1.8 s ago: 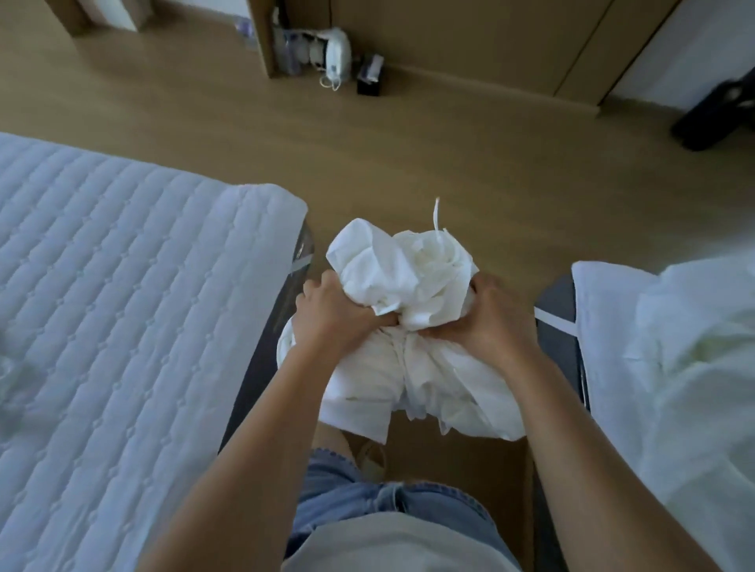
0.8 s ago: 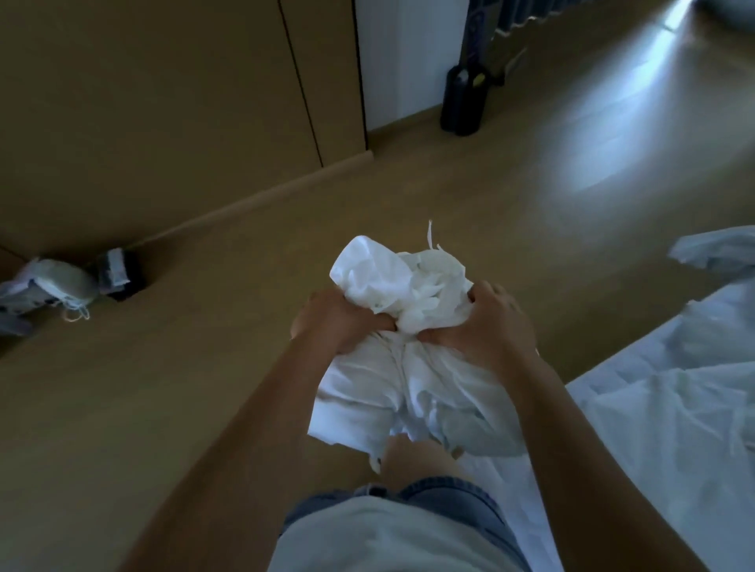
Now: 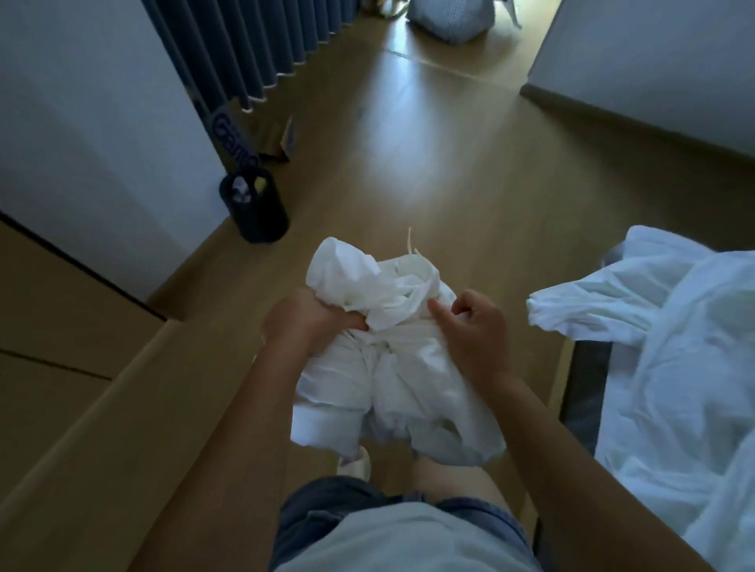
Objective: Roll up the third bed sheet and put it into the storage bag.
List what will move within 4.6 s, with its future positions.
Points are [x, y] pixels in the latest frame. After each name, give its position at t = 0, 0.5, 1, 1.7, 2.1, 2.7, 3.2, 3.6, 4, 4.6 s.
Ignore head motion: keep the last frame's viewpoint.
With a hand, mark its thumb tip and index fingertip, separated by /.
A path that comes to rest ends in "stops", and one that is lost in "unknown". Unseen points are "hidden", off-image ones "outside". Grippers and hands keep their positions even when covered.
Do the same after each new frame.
white bed sheet with ties: [389, 348] [464, 130] [480, 22] outside outside outside outside outside outside outside
left hand: [376, 308]/[339, 299] [450, 131]/[426, 135] [471, 29]/[451, 40] outside outside outside outside outside outside outside
right hand: [430, 300]/[454, 323] [502, 124]/[515, 123] [512, 19]/[521, 17] outside outside outside outside outside outside outside

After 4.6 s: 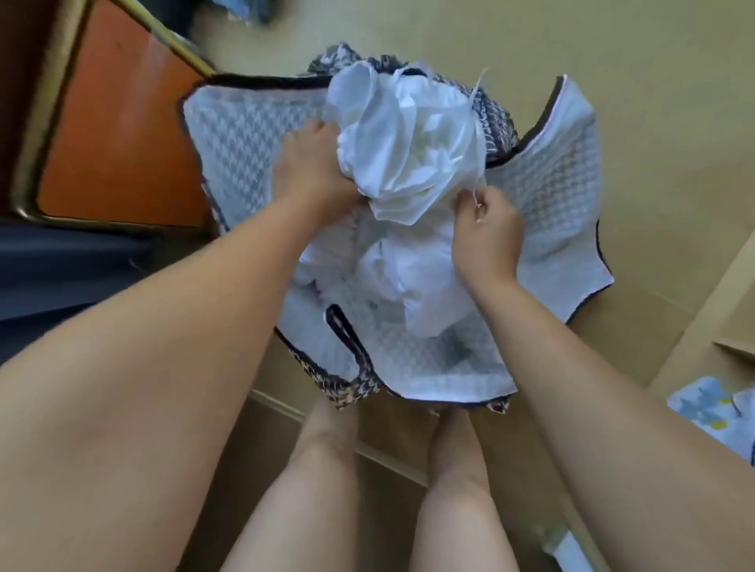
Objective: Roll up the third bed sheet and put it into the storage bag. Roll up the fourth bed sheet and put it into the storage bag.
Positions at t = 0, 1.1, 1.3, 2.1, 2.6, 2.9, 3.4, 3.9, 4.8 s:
white bed sheet with ties: [399, 200] [289, 172] [289, 172] [289, 172] [289, 172] hidden hidden hidden hidden
houndstooth storage bag: [407, 254] [426, 216] [424, 211] [436, 223] [407, 226] [407, 226] [407, 226] hidden hidden
left hand: [370, 165]/[345, 144] [279, 232]/[290, 228] [304, 245]/[308, 233] [245, 298]/[240, 304] outside outside outside outside outside
right hand: [468, 192]/[475, 221] [326, 291]/[329, 254] [300, 283]/[311, 228] [396, 399]/[394, 406] outside outside outside outside outside

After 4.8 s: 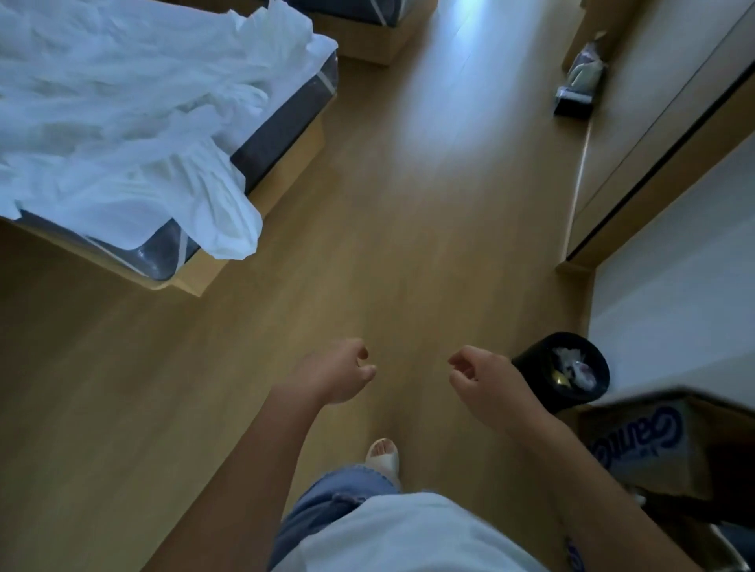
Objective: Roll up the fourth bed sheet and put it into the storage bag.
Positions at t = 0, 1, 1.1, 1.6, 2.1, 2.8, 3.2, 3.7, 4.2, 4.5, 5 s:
left hand: [377, 365]/[366, 356] [431, 65]/[423, 76] [428, 39]/[420, 50] outside/[420, 4] outside outside outside outside outside outside outside
right hand: [451, 366]/[445, 361] [452, 63]/[449, 71] [447, 40]/[445, 47] outside outside outside outside outside outside outside outside

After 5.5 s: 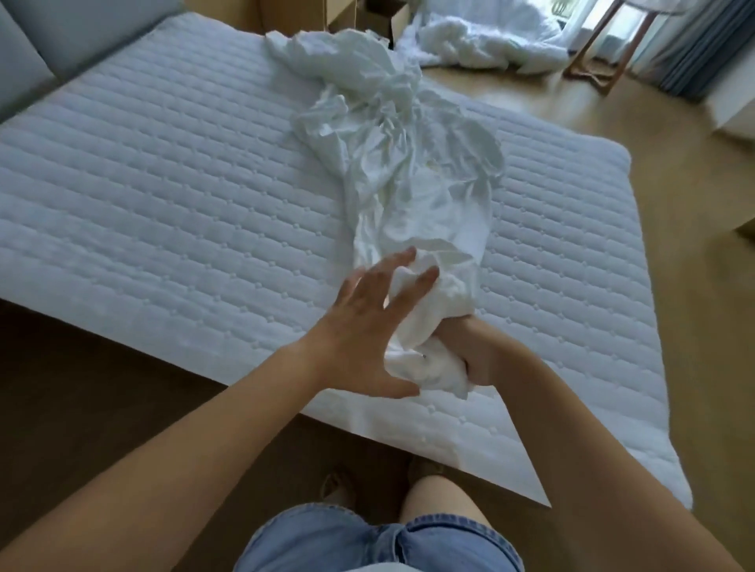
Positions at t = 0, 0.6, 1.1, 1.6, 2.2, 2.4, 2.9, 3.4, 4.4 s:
white bed sheet with yellow stain: [407, 183] [438, 164] [453, 168] [454, 170] [408, 171] [408, 168] [392, 169] [389, 172] [380, 205]
left hand: [422, 379]/[430, 261] [435, 298]/[446, 304] [449, 336]/[499, 265] [470, 336]/[459, 333] [414, 318]/[416, 314] [428, 346]/[427, 284] [410, 324]/[404, 313] [374, 342]/[378, 323] [369, 377]/[377, 313]
right hand: [412, 335]/[411, 342] [428, 349]/[436, 269] [492, 297]/[485, 300] [468, 314]/[463, 284] [421, 339]/[419, 274] [438, 326]/[430, 314] [424, 327]/[426, 280] [417, 367]/[407, 272] [387, 346]/[396, 322]

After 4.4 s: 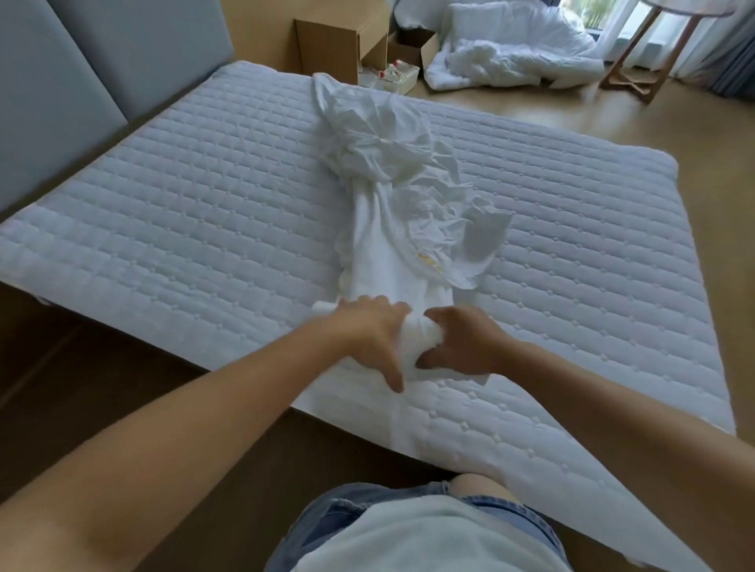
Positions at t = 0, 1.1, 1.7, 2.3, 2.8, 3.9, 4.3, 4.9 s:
white bed sheet with yellow stain: [407, 224] [388, 238] [396, 264] [394, 286] [374, 297] [378, 312] [387, 309] [372, 272]
left hand: [397, 388]/[405, 327] [379, 364]/[383, 349] [393, 374]/[382, 358] [429, 399]/[443, 319] [407, 389]/[389, 364] [378, 389]/[383, 337] [371, 349]/[364, 342] [376, 305]/[366, 288]
right hand: [415, 359]/[423, 335] [412, 397]/[391, 299] [413, 377]/[422, 336] [438, 372]/[434, 357] [413, 400]/[403, 360] [409, 362]/[406, 348] [408, 394]/[381, 345] [374, 283]/[375, 260]

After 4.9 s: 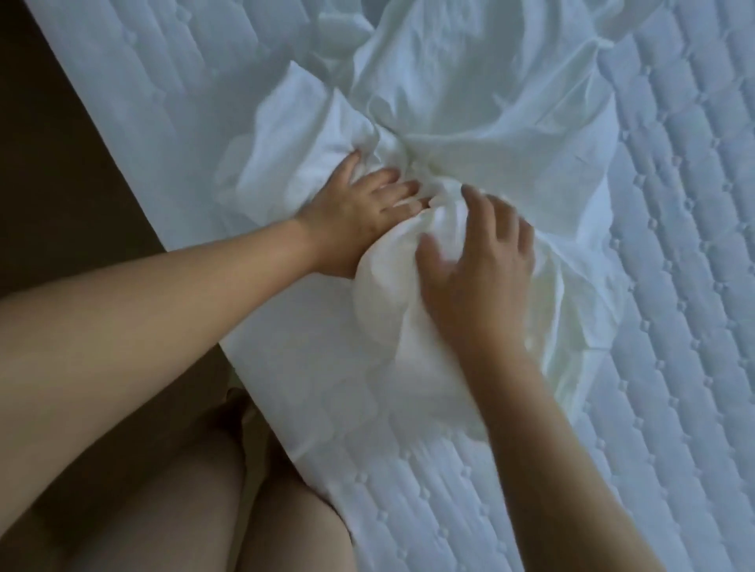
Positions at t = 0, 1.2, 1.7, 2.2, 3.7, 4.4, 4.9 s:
white bed sheet with yellow stain: [442, 195] [511, 34] [506, 33] [396, 215] [503, 74] [481, 100] [366, 235]
left hand: [397, 250]/[413, 200] [480, 62]/[510, 48] [449, 62]/[506, 18] [352, 221]/[393, 200] [531, 36]/[531, 5] [430, 122]/[455, 102] [303, 224]/[344, 207]
right hand: [417, 234]/[468, 181] [481, 116]/[528, 4] [496, 84]/[519, 32] [375, 258]/[388, 235] [457, 85]/[531, 34] [442, 147]/[481, 88] [338, 222]/[383, 181]

